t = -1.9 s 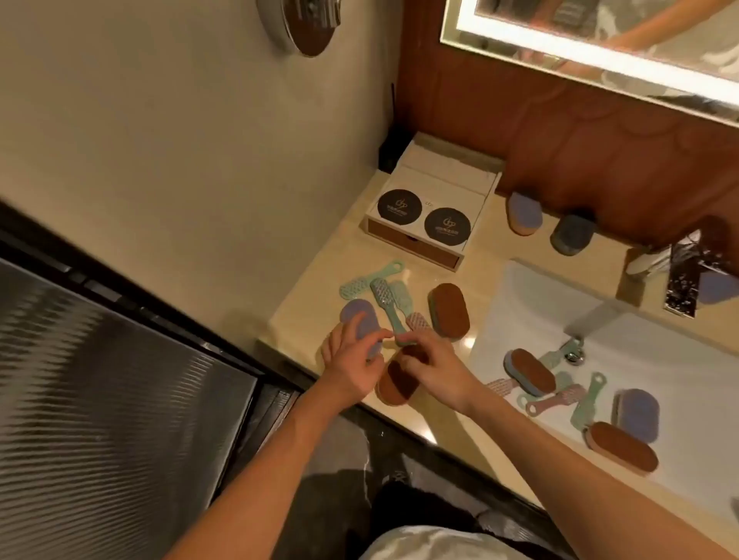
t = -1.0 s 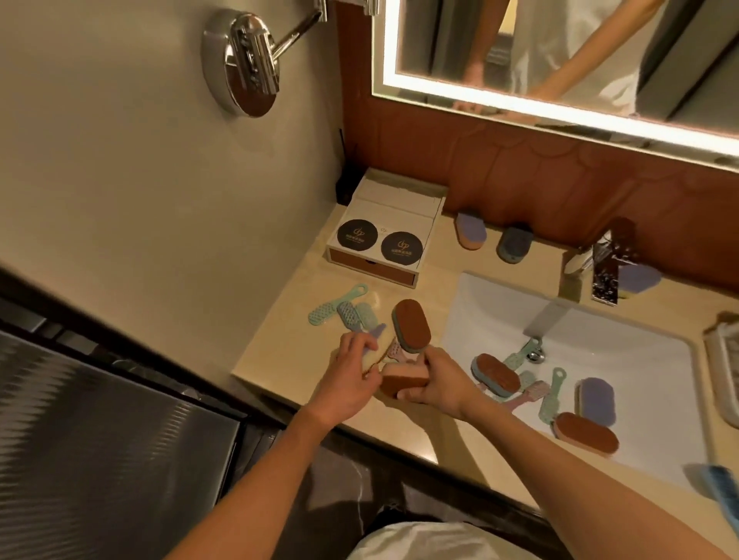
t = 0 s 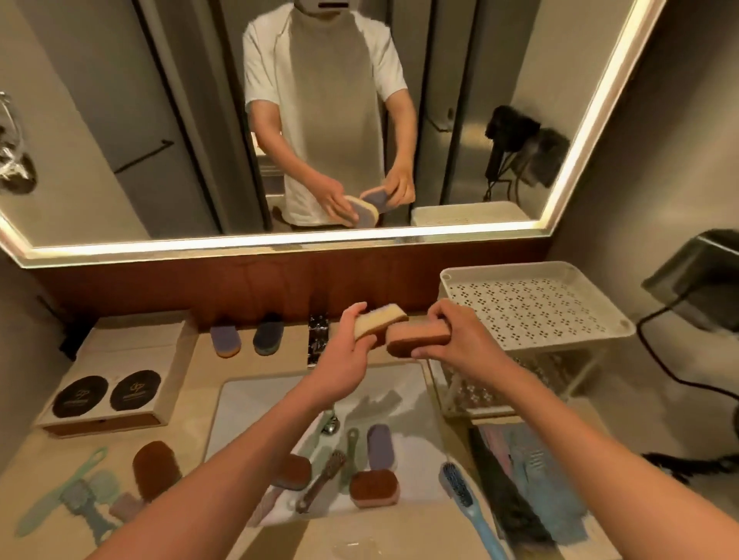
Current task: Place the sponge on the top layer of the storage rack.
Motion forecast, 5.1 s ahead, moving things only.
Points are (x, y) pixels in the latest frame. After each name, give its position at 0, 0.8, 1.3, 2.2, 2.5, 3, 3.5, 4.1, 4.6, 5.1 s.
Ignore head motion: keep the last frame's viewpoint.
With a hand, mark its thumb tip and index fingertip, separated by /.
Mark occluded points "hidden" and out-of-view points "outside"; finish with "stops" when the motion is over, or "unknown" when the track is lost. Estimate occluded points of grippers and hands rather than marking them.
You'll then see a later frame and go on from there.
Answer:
yellow sponge with purple face: (379, 322) (481, 272) (478, 267) stops
orange sponge with brown face: (417, 337) (496, 293) (488, 282) (484, 279) (483, 276) (479, 285) stops
left hand: (370, 333)/(370, 305) (473, 274)/(470, 260) (470, 277)/(458, 265) (473, 288)/(456, 263) (473, 286)/(455, 260) (466, 285)/(445, 258) (377, 310)/(366, 282) (193, 411)/(186, 378) (105, 489)/(109, 456) (110, 494)/(117, 459)
right hand: (408, 354)/(428, 326) (494, 304)/(506, 282) (486, 292)/(500, 269) (488, 291)/(501, 260) (483, 294)/(501, 261) (488, 285)/(495, 254) (406, 302)/(403, 269) (222, 409)/(206, 376) (143, 467)/(131, 434) (120, 492)/(135, 447)

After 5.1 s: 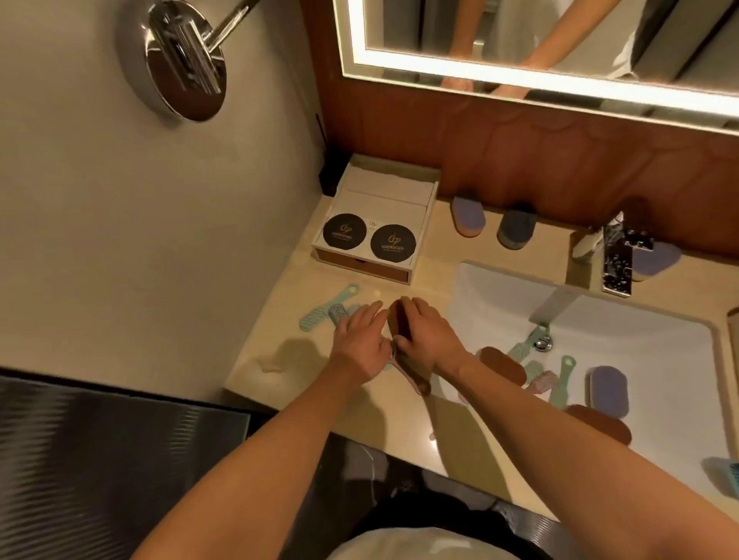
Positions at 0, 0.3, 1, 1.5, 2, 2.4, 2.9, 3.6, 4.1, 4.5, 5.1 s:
blue sponge with brown face: (398, 320) (402, 320) (466, 306) (486, 277) (495, 282) (499, 282) (531, 283) outside outside outside outside
orange sponge with purple face: (468, 215) (468, 215) (468, 215) (468, 215) (467, 232) (482, 247) (506, 256) (736, 236) outside outside outside
left hand: (384, 335)/(386, 306) (391, 332)/(394, 302) (461, 293)/(461, 273) (470, 258)/(480, 220) (466, 268)/(466, 252) (471, 261)/(478, 250) (504, 263)/(514, 242) outside outside outside outside
right hand: (395, 338)/(403, 301) (393, 337)/(416, 294) (455, 309)/(483, 276) (483, 279)/(496, 254) (497, 284)/(516, 253) (501, 285)/(511, 259) (535, 298)/(552, 276) outside outside outside outside

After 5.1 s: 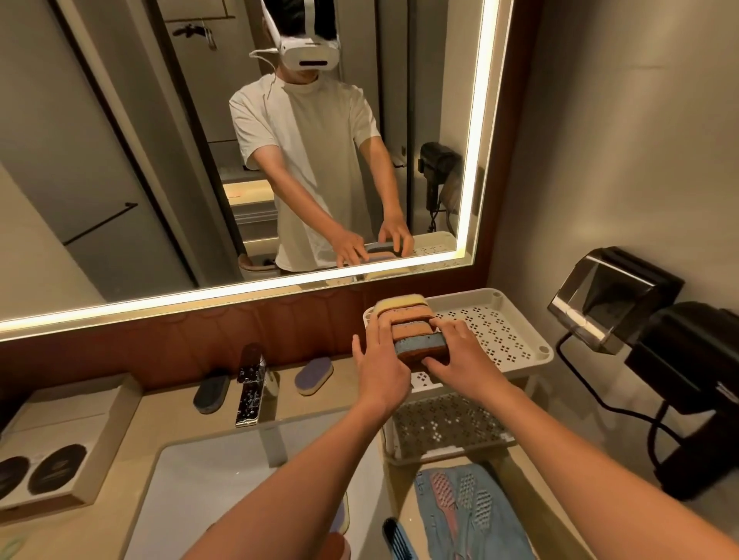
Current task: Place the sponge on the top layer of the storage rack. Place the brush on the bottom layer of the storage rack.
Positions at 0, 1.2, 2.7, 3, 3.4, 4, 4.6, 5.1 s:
blue sponge with brown face: (244, 545) (244, 545) (244, 545) (244, 545) (244, 545) (256, 551) (274, 537) (277, 528)
orange sponge with brown face: (336, 547) (336, 547) (336, 547) (336, 547) (336, 547) outside (315, 559) (303, 531)
left hand: (393, 361)/(392, 311) (411, 357)/(397, 313) (256, 492)/(265, 449) (242, 519)/(247, 469) (233, 552)/(243, 504) (234, 555)/(241, 522) (252, 558)/(262, 507) (267, 535)/(274, 512)
right hand: (424, 358)/(431, 319) (404, 362)/(424, 307) (277, 447)/(274, 416) (272, 478)/(271, 455) (255, 509)/(252, 497) (289, 546)/(297, 522) (303, 555)/(310, 528) (287, 544)/(299, 520)

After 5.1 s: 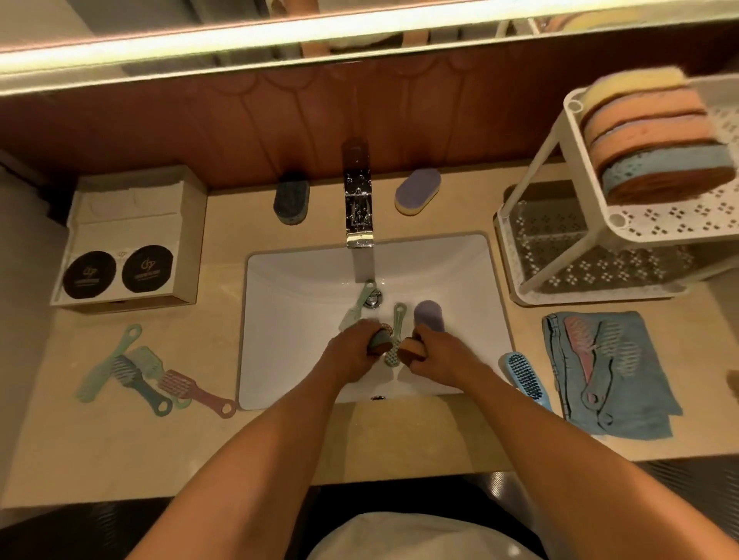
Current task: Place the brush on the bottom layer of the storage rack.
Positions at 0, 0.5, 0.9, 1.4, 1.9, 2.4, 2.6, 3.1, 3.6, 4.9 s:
blue sponge with brown face: (379, 341) (395, 331) (413, 312) (428, 273) (485, 195) (619, 105) (653, 115) (666, 116) outside (698, 102)
orange sponge with brown face: (412, 350) (422, 325) (434, 303) (452, 265) (543, 193) (677, 163) (655, 178) (628, 203) (652, 210) (652, 210)
left hand: (382, 352)/(385, 333) (409, 344)/(404, 325) (423, 322)/(419, 322) (444, 287)/(428, 278) (505, 226)/(495, 195) (658, 140)/(638, 106) (696, 146)/(682, 105) (711, 143)/(702, 97) outside (730, 120)/(712, 82)
right hand: (408, 363)/(416, 344) (416, 345)/(414, 311) (438, 302)/(444, 306) (460, 268)/(466, 268) (555, 214)/(580, 183) (738, 167)/(732, 110) (719, 186)/(707, 136) (673, 217)/(669, 167) outside outside

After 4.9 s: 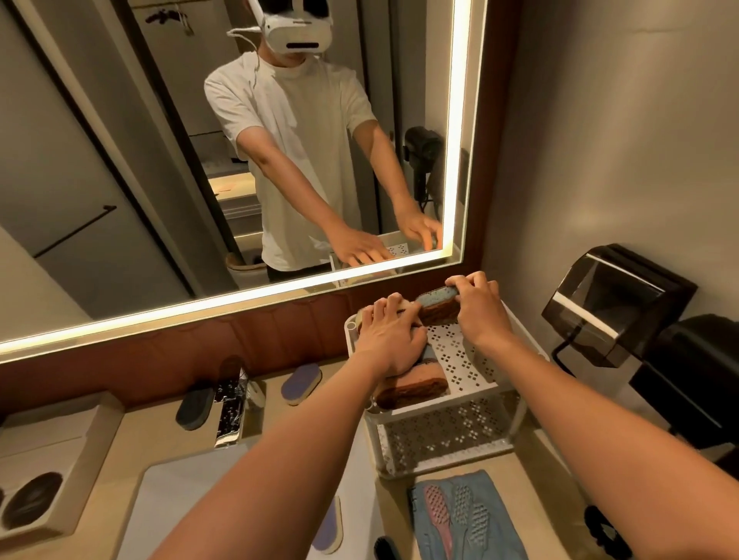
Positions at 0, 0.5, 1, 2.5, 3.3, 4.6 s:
blue sponge with brown face: (438, 305) (439, 306) (452, 300) stops
yellow sponge with purple face: (330, 525) (330, 525) (330, 525) (330, 525) (313, 527) (302, 495)
left hand: (423, 324)/(417, 301) (423, 324)/(419, 300) (389, 331)/(384, 304) (271, 489)/(272, 460) (274, 518)/(276, 500) (283, 518)/(295, 518)
right hand: (463, 298)/(448, 279) (457, 311)/(466, 275) (415, 319)/(414, 288) (298, 484)/(295, 453) (304, 534)/(300, 499) (289, 510)/(294, 495)

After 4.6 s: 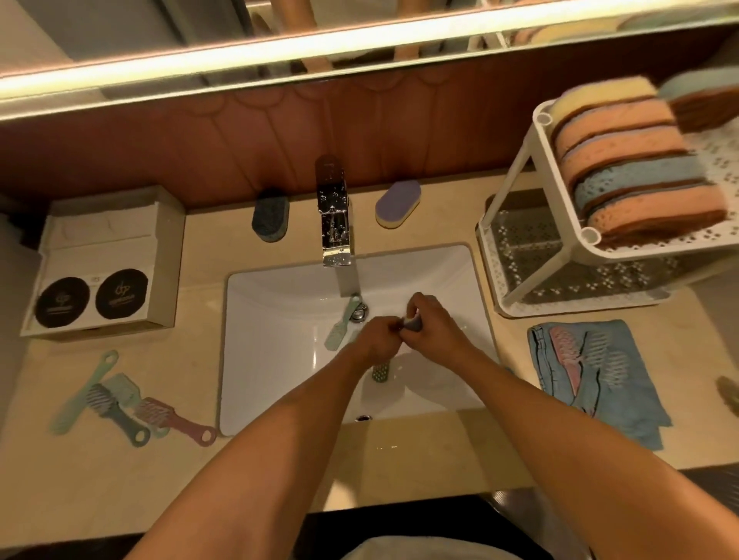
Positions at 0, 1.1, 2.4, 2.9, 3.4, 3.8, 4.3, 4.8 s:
yellow sponge with purple face: (411, 321) (430, 296) (436, 293) (450, 304) (441, 305) (467, 289) (572, 221) outside
yellow sponge with purple face: (397, 203) (397, 203) (420, 242) (415, 270) (421, 261) (429, 230) (504, 136) outside
left hand: (392, 339)/(401, 340) (402, 266)/(413, 251) (422, 257)/(421, 232) (413, 272)/(418, 286) (431, 267)/(422, 247) (458, 239)/(423, 228) (521, 153)/(501, 131) outside
right hand: (404, 334)/(411, 322) (414, 290)/(422, 293) (419, 288)/(425, 289) (437, 300)/(439, 307) (435, 275)/(445, 283) (458, 255)/(462, 269) (574, 195)/(555, 176) outside

